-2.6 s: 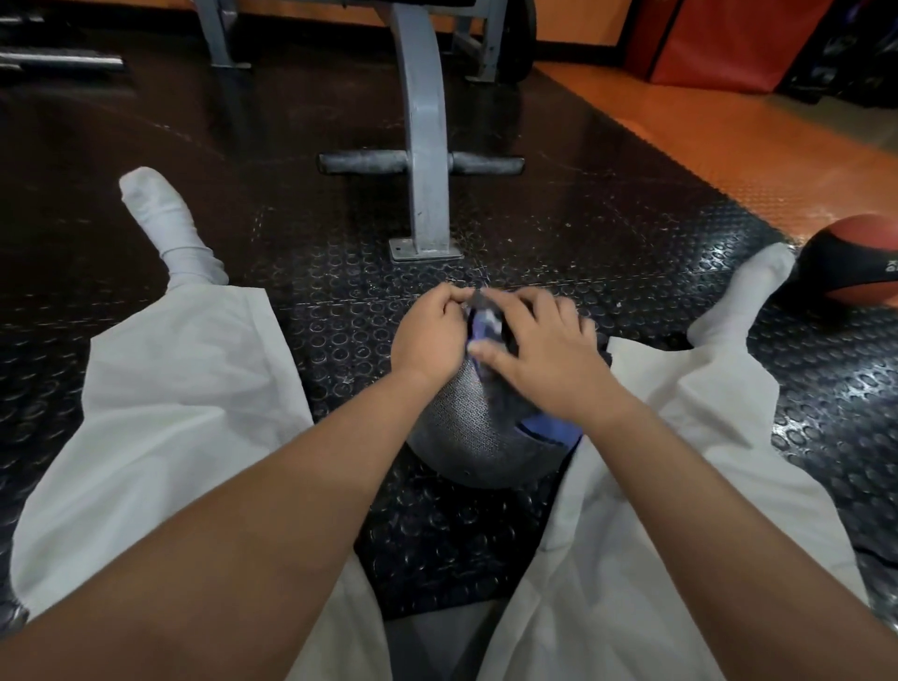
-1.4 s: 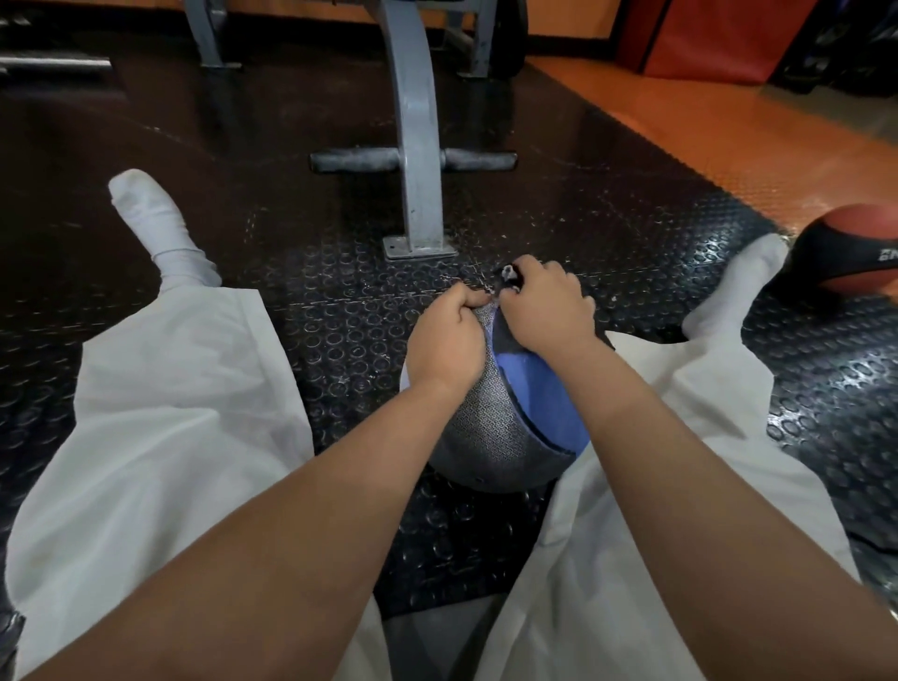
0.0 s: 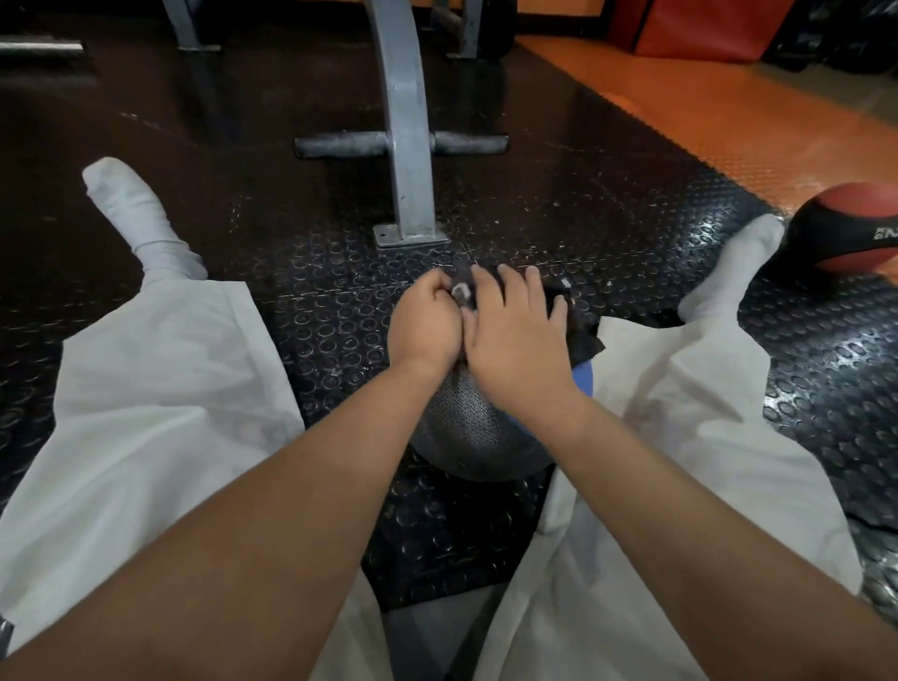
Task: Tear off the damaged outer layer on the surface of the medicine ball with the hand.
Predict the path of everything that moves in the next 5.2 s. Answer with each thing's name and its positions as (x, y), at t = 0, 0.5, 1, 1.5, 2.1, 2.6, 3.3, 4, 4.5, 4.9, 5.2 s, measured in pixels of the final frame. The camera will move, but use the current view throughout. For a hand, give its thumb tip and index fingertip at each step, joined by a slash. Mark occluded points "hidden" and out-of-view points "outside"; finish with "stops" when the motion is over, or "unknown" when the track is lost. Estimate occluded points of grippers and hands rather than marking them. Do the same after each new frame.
blue and grey 5 kg medicine ball: (497, 388) (490, 383) (469, 379) (453, 391) (415, 377) (398, 354) (411, 349) (423, 352) (422, 342) stops
dark grey cloth: (526, 312) (521, 283) (525, 329) (501, 327) (501, 328) (432, 278) (507, 355) (466, 278) (471, 272) (439, 301) (449, 260)
left hand: (437, 297)/(461, 302) (409, 307)/(441, 295) (385, 316)/(418, 300) (477, 285)/(477, 277) (445, 281)/(431, 266) (402, 251)/(406, 274) (433, 230)/(408, 250) (436, 253)/(432, 262) (424, 248)/(425, 257) (413, 240)/(419, 247) (403, 244)/(406, 252)
right hand: (467, 307)/(480, 281) (519, 271)/(525, 278) (519, 332)/(521, 301) (493, 309)/(497, 280) (493, 307)/(486, 313) (417, 256)/(421, 256) (502, 339)/(490, 335) (460, 244)/(449, 263) (458, 262)/(465, 250) (422, 310)/(429, 290) (447, 228)/(452, 230)

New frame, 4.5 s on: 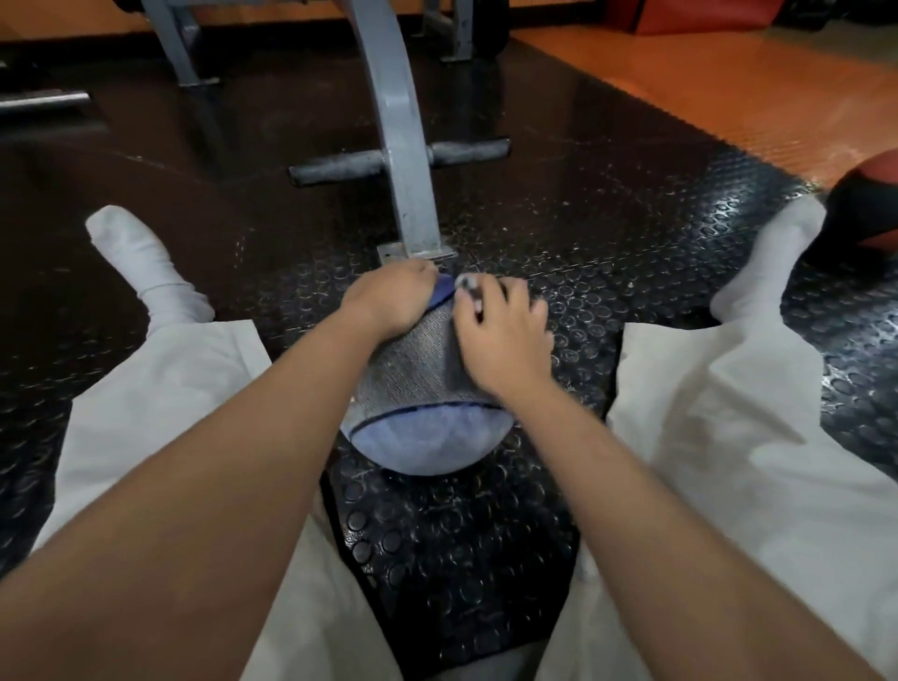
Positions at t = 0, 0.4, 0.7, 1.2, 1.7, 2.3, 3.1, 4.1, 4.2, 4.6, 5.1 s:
blue and grey 5 kg medicine ball: (432, 374) (428, 362) (432, 368) (427, 360) (429, 369) (426, 369) (427, 374) (433, 379) (436, 379) (454, 385) (440, 397)
dark grey cloth: (477, 298) (444, 336) (454, 284) (494, 335) (517, 324) (455, 274) (527, 374) (538, 367) (542, 375) (559, 411) (517, 340)
left hand: (426, 274)/(428, 282) (414, 266)/(422, 271) (403, 271)/(408, 278) (404, 266)/(416, 275) (416, 261)/(426, 264) (424, 268)/(431, 281) (421, 270)/(451, 282) (352, 392)/(373, 399) (350, 389)/(384, 389) (365, 377)/(398, 369) (342, 392)/(387, 396)
right hand: (462, 289)/(469, 273) (426, 349)/(432, 325) (448, 252)/(454, 251) (501, 305)/(497, 297) (512, 315)/(504, 319) (443, 278)/(457, 262) (527, 355)/(493, 353) (531, 341)/(498, 346) (531, 347)/(499, 351) (548, 373)/(515, 377) (503, 302)/(489, 315)

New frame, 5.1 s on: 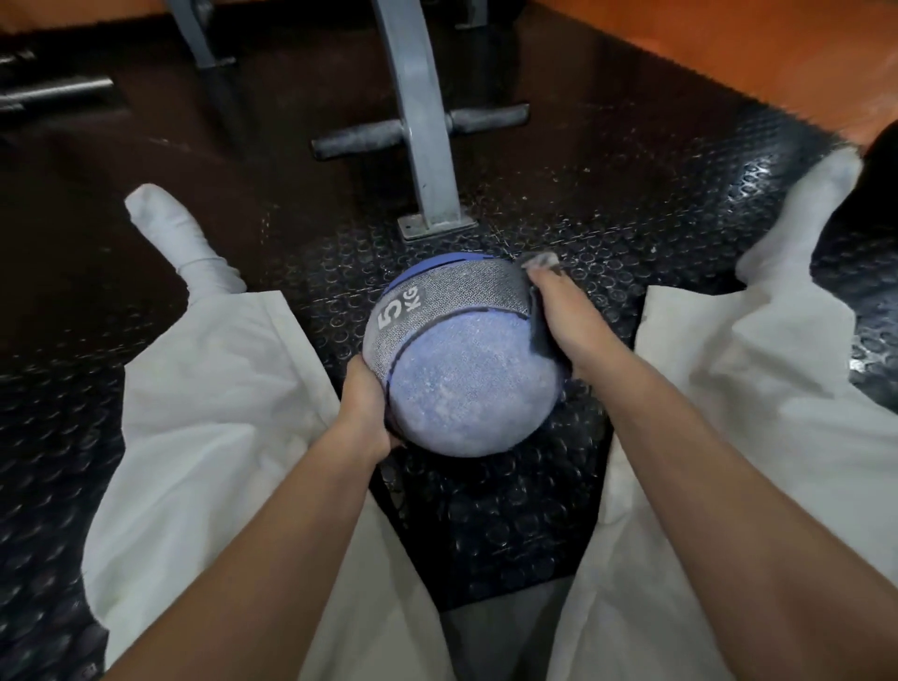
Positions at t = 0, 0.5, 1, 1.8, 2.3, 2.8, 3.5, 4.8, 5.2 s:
blue and grey 5 kg medicine ball: (466, 354) (465, 359) (458, 357) (462, 359) (462, 365) (475, 362) (469, 367) (434, 384) (444, 371)
dark grey cloth: (540, 298) (530, 315) (458, 249) (472, 277) (471, 265) (564, 280) (551, 293) (420, 286) (421, 319)
left hand: (372, 351)/(415, 354) (454, 251)/(446, 237) (424, 258)/(438, 258) (431, 252)/(456, 259) (415, 267)/(424, 251) (445, 264)/(445, 245) (430, 269)/(444, 249) (363, 325)/(386, 288) (370, 310)/(396, 281)
right hand: (526, 259)/(512, 275) (525, 291)/(529, 277) (451, 249)/(458, 249) (462, 275)/(463, 251) (459, 262)/(465, 245) (555, 267)/(531, 288) (534, 287)/(520, 300) (394, 289)/(425, 293) (391, 320)/(420, 320)

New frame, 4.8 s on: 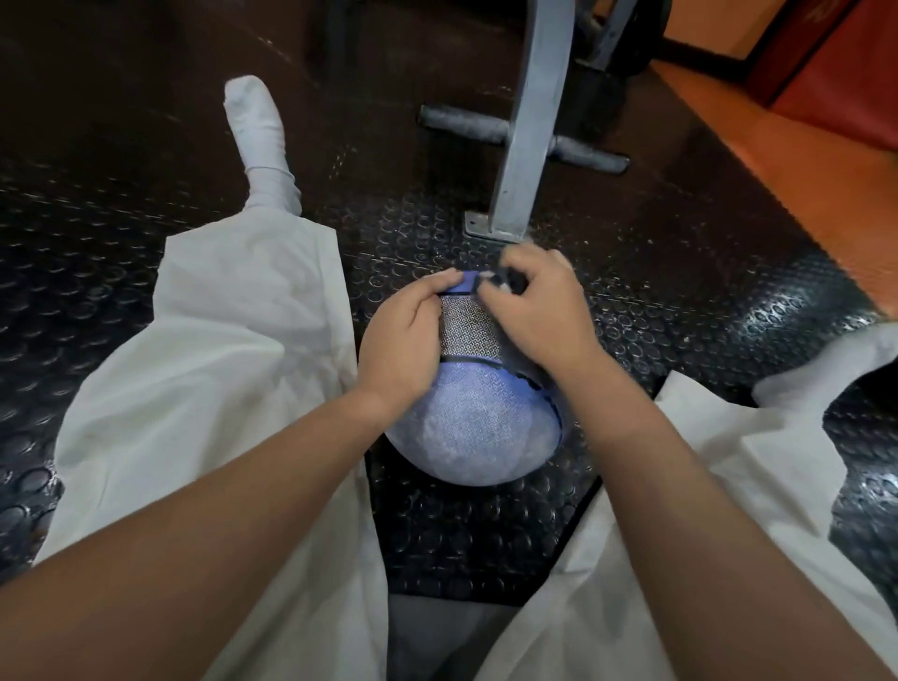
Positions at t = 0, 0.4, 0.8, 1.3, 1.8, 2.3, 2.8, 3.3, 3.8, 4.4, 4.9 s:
blue and grey 5 kg medicine ball: (471, 379) (482, 371) (511, 378) (521, 378) (516, 374) (536, 377) (537, 379) (537, 372) (546, 363) (563, 372) (560, 379)
dark grey cloth: (505, 284) (497, 314) (540, 356) (589, 280) (557, 261) (553, 279) (568, 290) (576, 269) (624, 285) (609, 275) (582, 291)
left hand: (428, 297)/(466, 272) (439, 286)/(473, 269) (491, 289)/(520, 274) (500, 296)/(523, 275) (481, 273)/(501, 256) (517, 278)/(539, 284) (504, 282)/(517, 272) (495, 286)/(509, 265) (514, 268)/(530, 256) (547, 284)/(556, 265) (542, 293)/(557, 285)
right hand: (481, 277)/(505, 293) (467, 304)/(497, 315) (514, 350)/(543, 358) (564, 266)/(568, 277) (539, 260)/(558, 234) (540, 251)/(551, 260) (528, 281)/(541, 259) (578, 258)/(573, 263) (614, 270)/(586, 296) (603, 258)/(585, 281) (569, 280)/(561, 269)

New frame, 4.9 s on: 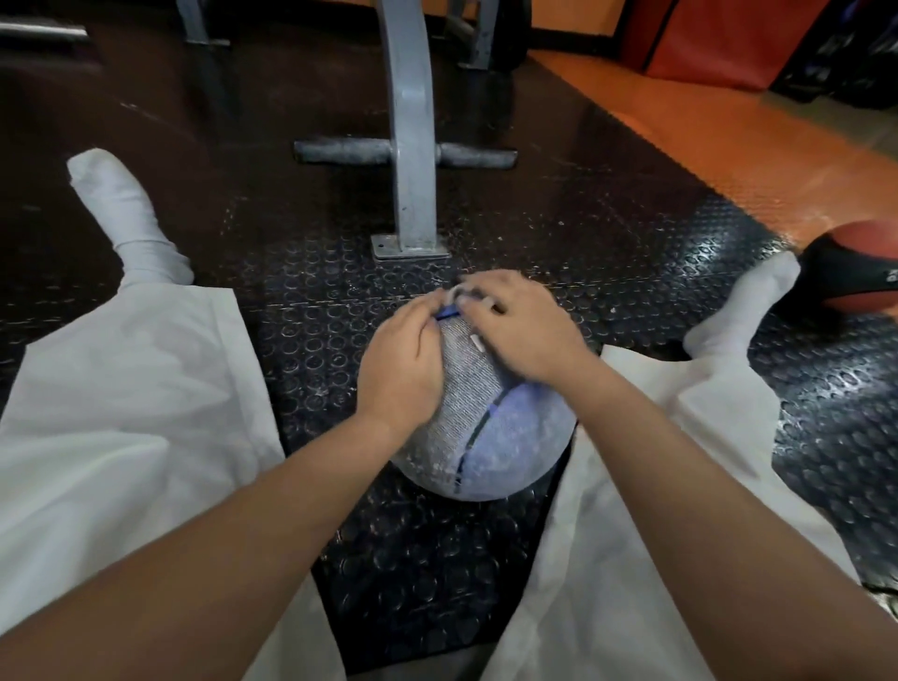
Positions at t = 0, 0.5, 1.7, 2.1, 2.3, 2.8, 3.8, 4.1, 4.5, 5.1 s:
blue and grey 5 kg medicine ball: (476, 396) (476, 392) (474, 384) (478, 378) (470, 371) (471, 371) (473, 394) (482, 379) (474, 373) (473, 380)
dark grey cloth: (477, 300) (457, 286) (480, 306) (525, 324) (487, 319) (501, 326) (510, 346) (528, 339) (494, 330) (483, 323)
left hand: (432, 315)/(451, 300) (440, 316)/(450, 298) (430, 297)/(457, 294) (437, 277)/(453, 274) (427, 271)/(443, 271) (422, 275)/(447, 268) (431, 283)/(458, 283) (461, 290)/(480, 270) (436, 286)/(469, 276) (428, 291)/(459, 285)
right hand: (458, 294)/(454, 282) (458, 271)/(467, 255) (470, 300)/(465, 254) (520, 275)/(508, 295) (449, 302)/(463, 320) (453, 330)/(445, 325) (473, 349)/(462, 346) (479, 296)/(471, 294) (444, 297)/(438, 301) (436, 283)/(430, 292)

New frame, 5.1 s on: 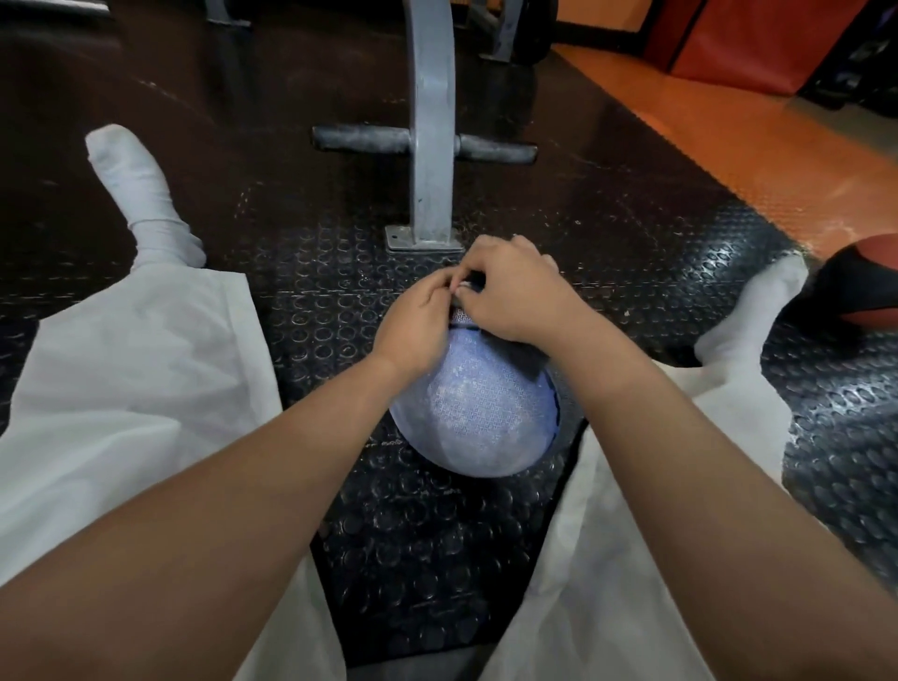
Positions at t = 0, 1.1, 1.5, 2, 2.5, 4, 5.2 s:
blue and grey 5 kg medicine ball: (484, 378) (484, 372) (481, 372) (490, 386) (497, 392) (529, 390) (520, 374)
dark grey cloth: (498, 320) (537, 327) (513, 339) (493, 324) (524, 343) (535, 300) (509, 298)
left hand: (443, 285)/(475, 280) (423, 287)/(457, 269) (431, 291)/(451, 271) (470, 310)/(468, 289) (503, 339)/(463, 280) (577, 404)/(509, 273) (568, 365)/(514, 288)
right hand: (453, 277)/(446, 286) (499, 313)/(494, 311) (476, 298)/(462, 293) (464, 252)/(462, 251) (484, 274)/(486, 264) (525, 274)/(523, 281) (505, 263)/(502, 250)

